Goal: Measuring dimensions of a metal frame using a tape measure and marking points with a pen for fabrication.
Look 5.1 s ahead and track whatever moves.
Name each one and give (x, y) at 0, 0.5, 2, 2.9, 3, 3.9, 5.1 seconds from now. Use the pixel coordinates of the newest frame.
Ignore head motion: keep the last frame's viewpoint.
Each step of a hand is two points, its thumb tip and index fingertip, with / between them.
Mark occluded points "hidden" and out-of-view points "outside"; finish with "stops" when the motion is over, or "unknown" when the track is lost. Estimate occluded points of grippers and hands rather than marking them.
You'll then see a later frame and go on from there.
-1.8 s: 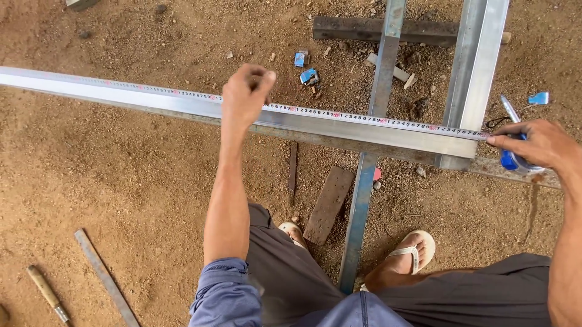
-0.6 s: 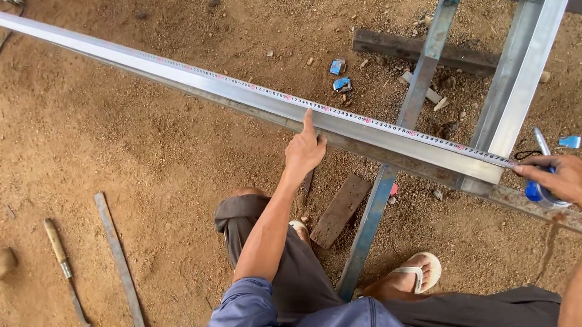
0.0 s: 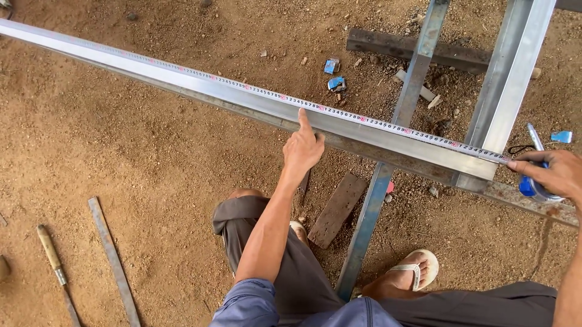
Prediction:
left hand: (320, 135)/(297, 110) (322, 135)/(298, 110) (322, 135)/(299, 110) (341, 124)/(301, 108) (345, 122)/(304, 107) (364, 122)/(318, 100) (363, 123)/(330, 114)

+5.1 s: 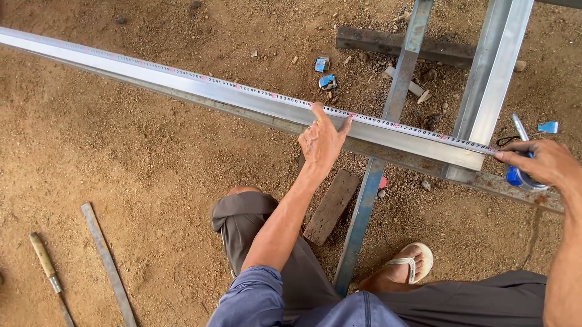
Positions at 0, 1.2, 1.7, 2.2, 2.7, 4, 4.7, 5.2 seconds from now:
left hand: (352, 117)/(320, 109) (350, 119)/(340, 131) (350, 118)/(340, 130) (350, 119)/(341, 130) (350, 119)/(341, 130) (350, 118)/(341, 129) (347, 117)/(334, 123) (348, 117)/(336, 120)

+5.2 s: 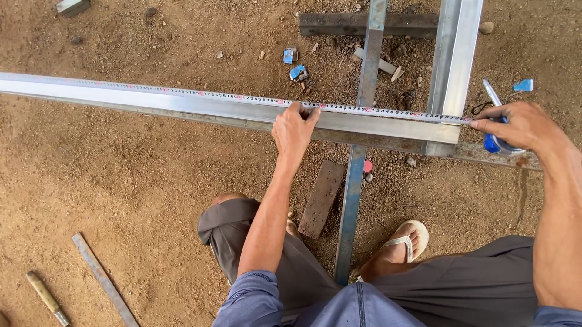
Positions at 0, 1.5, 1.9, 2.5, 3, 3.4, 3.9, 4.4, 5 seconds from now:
blue tape measure with white blade: (499, 143) (430, 161) (436, 127) (439, 198) (315, 111) (358, 153) (377, 184) (402, 215) (366, 148)
white pen with blue cap: (493, 94) hidden hidden (487, 218) (337, 94) (428, 205) (407, 178) (440, 194) (401, 178)
left hand: (317, 110)/(306, 115) (308, 109)/(311, 107) (303, 109)/(309, 107) (306, 113)/(307, 109) (310, 110)/(309, 112) (310, 105)/(310, 109) stops

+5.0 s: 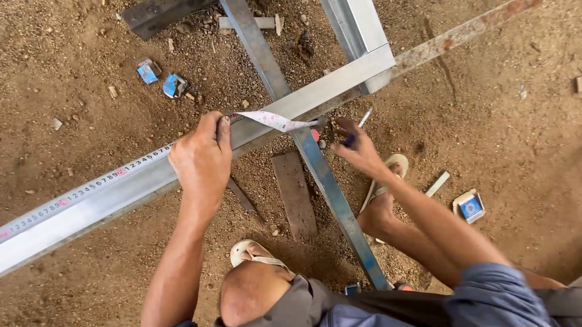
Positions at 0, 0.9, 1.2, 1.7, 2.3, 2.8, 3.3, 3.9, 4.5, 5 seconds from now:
blue tape measure with white blade: (318, 124) (346, 159) (338, 158) (570, 216) (397, 170) (386, 150) (370, 154) (353, 161) (366, 152) (246, 115)
white pen with blue cap: (360, 124) (374, 138) (359, 136) outside (409, 154) (398, 134) (381, 143) (397, 116) (372, 113) (281, 95)
left hand: (219, 121)/(223, 122) (220, 120)/(222, 121) (220, 119)/(223, 119) (228, 123)/(225, 123) (224, 122)/(228, 122) (221, 126)/(227, 123) (220, 126)/(226, 124) (227, 124)/(231, 128) (232, 127)/(229, 129) (229, 120)/(229, 128)
right hand: (329, 148)/(336, 122) (354, 154)/(345, 142) (320, 171)/(338, 144) (546, 225)/(562, 195) (379, 163)/(389, 163) (365, 146)/(377, 145) (359, 152)/(367, 162) (378, 148)/(375, 132) (336, 163)/(331, 117) (255, 120)/(257, 111)

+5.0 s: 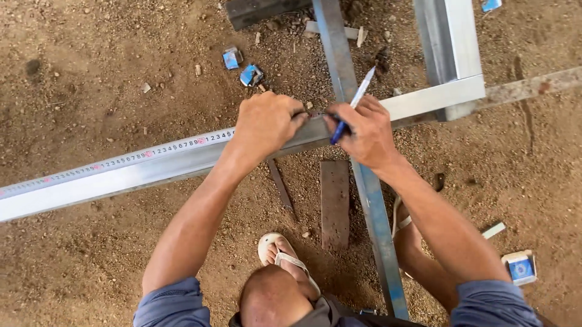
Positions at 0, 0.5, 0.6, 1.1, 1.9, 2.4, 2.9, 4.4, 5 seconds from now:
blue tape measure with white blade: (316, 114) (292, 115) (289, 116) (288, 120) (307, 112) (314, 111) (318, 110) stops
white pen with blue cap: (355, 103) (353, 97) (353, 96) (354, 104) (352, 100) (353, 102) (350, 138) (322, 136) (351, 122)
left hand: (299, 116)/(297, 123) (258, 128)/(259, 123) (254, 128)/(254, 126) (254, 125)/(253, 129) (286, 119)/(282, 122) (298, 114)/(281, 125) (302, 114)/(288, 120) (304, 112)/(296, 113) (299, 103)/(300, 105)
right hand: (324, 121)/(328, 113) (325, 110)/(326, 111) (326, 108)/(326, 110) (324, 117)/(327, 115) (323, 111)/(327, 115) (320, 119)/(322, 107) (349, 142)/(333, 134) (298, 123)/(308, 125) (321, 125)/(332, 102)

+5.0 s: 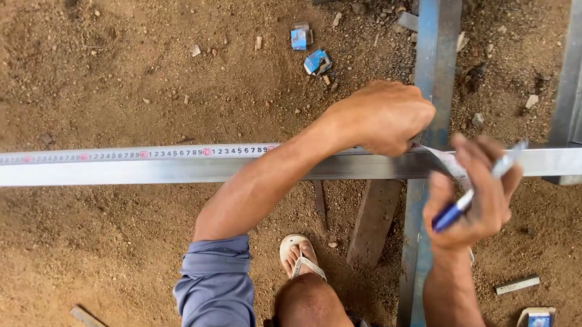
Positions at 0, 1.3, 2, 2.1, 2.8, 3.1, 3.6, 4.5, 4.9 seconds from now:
blue tape measure with white blade: (423, 148) (360, 149) stops
white pen with blue cap: (478, 188) (456, 164) stops
left hand: (397, 132)/(396, 133) (352, 205)/(319, 175) (351, 207)/(308, 167) stops
right hand: (432, 177)/(456, 153) (422, 157)/(428, 147) stops

